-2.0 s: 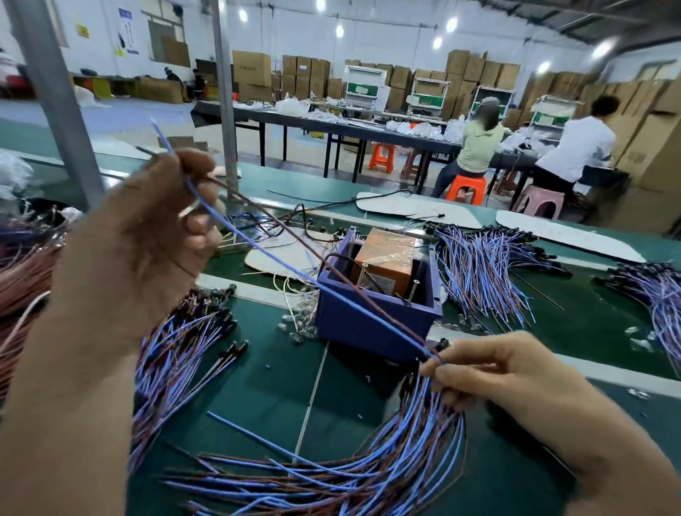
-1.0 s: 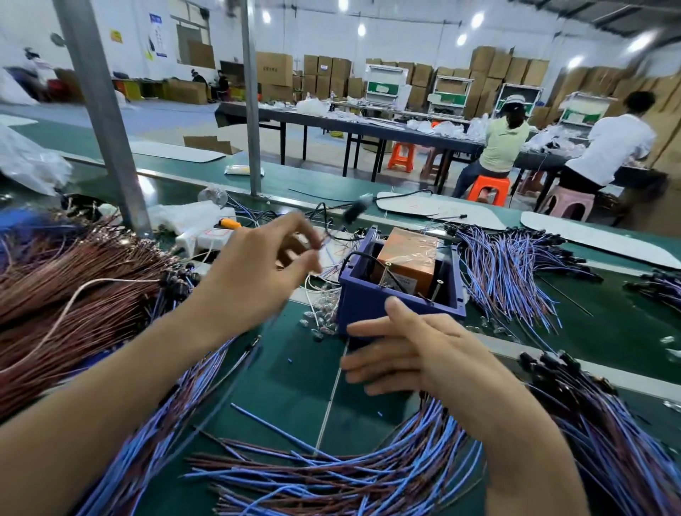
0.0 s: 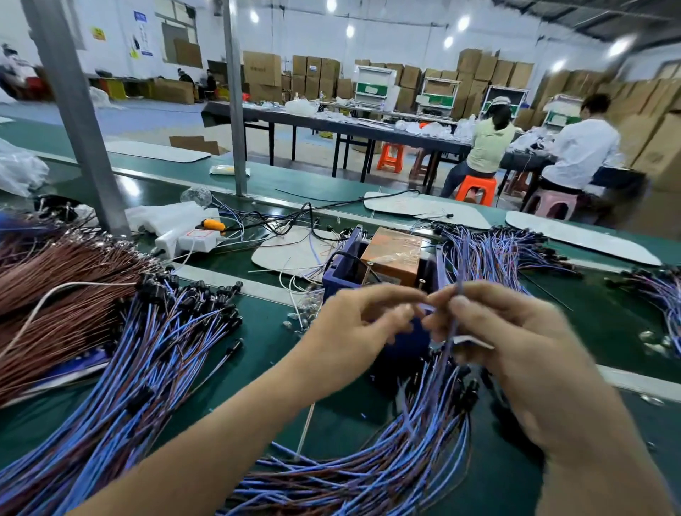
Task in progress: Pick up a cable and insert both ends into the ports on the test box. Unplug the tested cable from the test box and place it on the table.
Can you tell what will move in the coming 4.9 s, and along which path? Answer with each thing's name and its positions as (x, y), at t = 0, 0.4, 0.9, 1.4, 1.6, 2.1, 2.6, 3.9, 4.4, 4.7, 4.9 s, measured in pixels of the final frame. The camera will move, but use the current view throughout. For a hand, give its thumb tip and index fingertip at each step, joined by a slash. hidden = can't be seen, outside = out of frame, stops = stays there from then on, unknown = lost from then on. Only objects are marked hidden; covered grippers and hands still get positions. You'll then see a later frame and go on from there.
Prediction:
blue and brown cable with black socket: (442, 367) (386, 394) (386, 411) (392, 415) (395, 424) (395, 435) (394, 435) (337, 299) (339, 358) hidden hidden
left hand: (406, 313)/(430, 300) (397, 297)/(404, 290) (353, 283)/(366, 284) (352, 301)/(354, 300) (349, 304)/(361, 301) (348, 301)/(362, 296) (350, 302)/(363, 297) (252, 165)/(278, 164) unknown
right hand: (441, 303)/(425, 305) (386, 323)/(374, 341) (422, 327)/(415, 323) (404, 331)/(398, 324) (418, 332)/(409, 323) (428, 329)/(420, 323) (426, 330)/(419, 323) (360, 418)/(333, 437) (436, 378)/(416, 366) (423, 392)/(400, 351) (421, 387)/(399, 353)

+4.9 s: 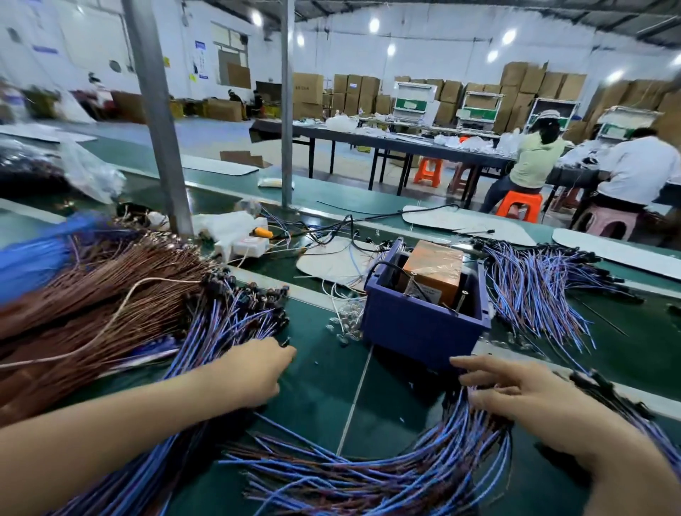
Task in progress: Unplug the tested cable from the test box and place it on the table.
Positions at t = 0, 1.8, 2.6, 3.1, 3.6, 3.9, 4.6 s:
blue and brown cable with black socket: (250, 378) (532, 375) (528, 389) (499, 391) (470, 367) (464, 389) (453, 398)
left hand: (273, 376)/(278, 358) (490, 425)/(538, 386) outside (428, 397)/(436, 391) (409, 390)/(424, 381) (462, 362)/(454, 315) (470, 359)/(468, 344)
right hand: (461, 394)/(440, 360) (613, 263)/(538, 285) (615, 300)/(596, 313) (569, 289)/(543, 303) (465, 310)/(450, 343) (447, 315)/(435, 350) (458, 304)/(441, 333)

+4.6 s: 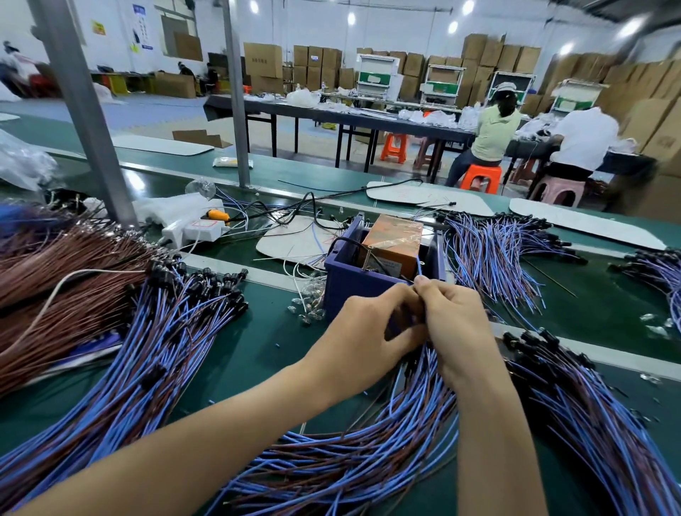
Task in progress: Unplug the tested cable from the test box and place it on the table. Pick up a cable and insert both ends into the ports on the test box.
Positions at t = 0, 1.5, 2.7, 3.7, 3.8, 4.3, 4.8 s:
blue and brown cable with black socket: (410, 367) (399, 387) (370, 399) (369, 393) (367, 389) (331, 322) (416, 460)
left hand: (425, 328)/(422, 313) (357, 268)/(358, 270) (356, 266)/(363, 265) (352, 266)/(359, 266) (363, 281)/(369, 274) (278, 217)/(278, 218) (201, 370)/(224, 357)
right hand: (414, 275)/(396, 304) (433, 299)/(416, 313) (423, 305)/(412, 316) (414, 307)/(404, 320) (403, 300)/(390, 313) (341, 388)/(335, 401) (414, 400)/(379, 370)

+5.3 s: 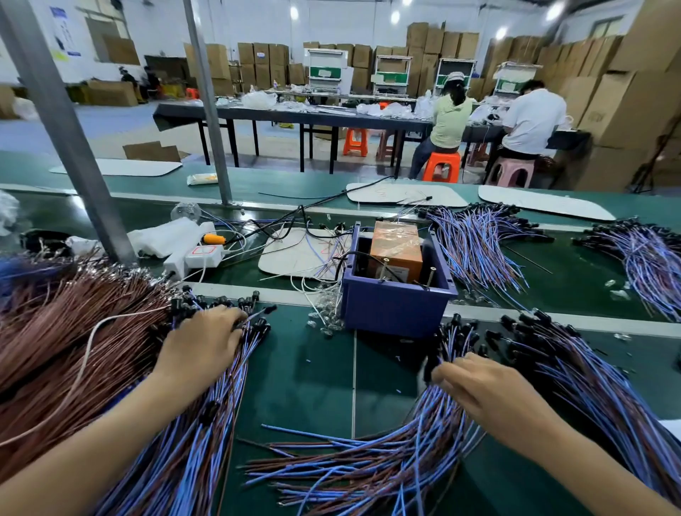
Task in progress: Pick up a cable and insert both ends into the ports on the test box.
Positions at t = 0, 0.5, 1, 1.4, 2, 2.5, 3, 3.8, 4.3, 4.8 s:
blue and brown cable with black socket: (218, 346) (213, 289) (451, 360) (453, 281) (408, 390) (401, 375) (378, 380) (398, 391) stops
left hand: (241, 326)/(245, 314) (253, 253)/(256, 239) (457, 453)/(440, 473) (387, 376)/(412, 364) (393, 309)/(404, 279) (383, 323)/(395, 306) (397, 300)/(403, 302) (376, 293)/(382, 298) (379, 291)/(384, 297) (378, 282)/(381, 293)
right hand: (434, 384)/(430, 380) (438, 365)/(427, 354) (485, 250)/(473, 260) (641, 151)/(591, 140) (401, 308)/(378, 313) (408, 313)/(396, 310) (398, 307)/(396, 313) (418, 305)/(413, 306) (420, 303)/(414, 304) (429, 303)/(422, 304)

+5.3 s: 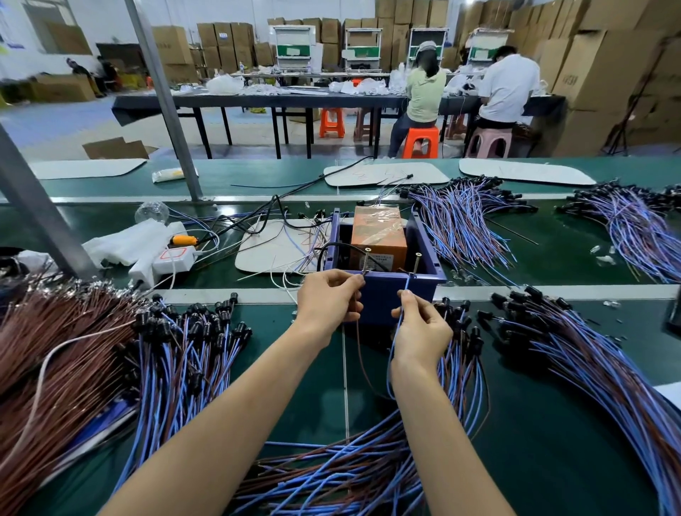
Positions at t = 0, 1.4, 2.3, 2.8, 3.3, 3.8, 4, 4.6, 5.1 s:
blue and brown cable with black socket: (388, 388) (380, 387) (381, 387) (377, 382) (364, 375) (381, 384) (381, 385) (377, 376) (373, 370)
left hand: (360, 275)/(364, 284) (362, 272)/(357, 283) (360, 265)/(361, 268) (359, 264)/(361, 265) (363, 265)/(362, 265) (360, 267)/(363, 268) (360, 268)/(362, 268) (376, 281)/(387, 270) (368, 270)/(368, 272)
right hand: (406, 291)/(398, 293) (408, 292)/(400, 297) (407, 289)/(401, 294) (412, 286)/(404, 288) (393, 284)/(386, 286) (419, 295)/(413, 292) (417, 298)/(410, 295) (386, 277)/(384, 280) (384, 272)/(379, 273)

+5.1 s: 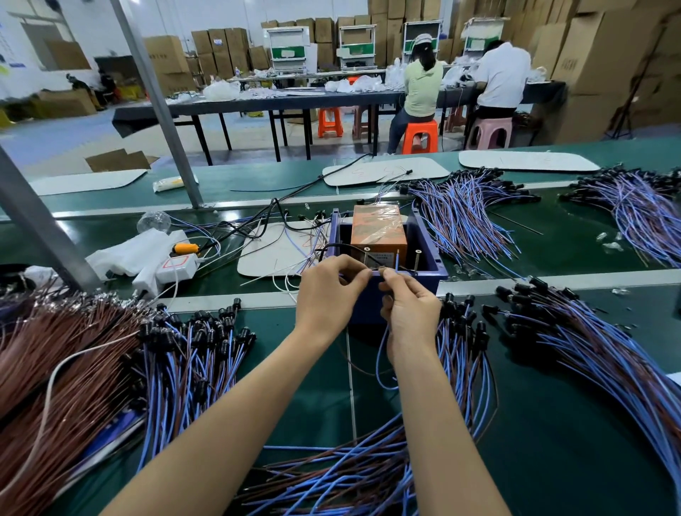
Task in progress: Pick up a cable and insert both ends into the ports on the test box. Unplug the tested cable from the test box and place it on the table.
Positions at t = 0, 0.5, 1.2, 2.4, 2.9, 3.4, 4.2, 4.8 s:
blue and brown cable with black socket: (378, 370) (383, 374) (384, 375) (395, 394) hidden hidden hidden hidden
blue and brown cable with black socket: hidden hidden hidden (170, 395) (267, 323) (435, 395) (422, 366) (427, 341)
left hand: (368, 270)/(368, 272) (357, 263)/(356, 271) (359, 265)/(356, 275) (192, 360)/(202, 348) (340, 263)/(357, 240) (363, 496)/(353, 506) (418, 286)/(425, 270) (385, 266)/(380, 270)
right hand: (385, 271)/(379, 272) (413, 289)/(400, 285) (406, 287)/(399, 287) (316, 416)/(323, 416) (376, 374)/(323, 413) (480, 350)/(466, 327) (415, 329)/(404, 306) (445, 284)/(452, 276)

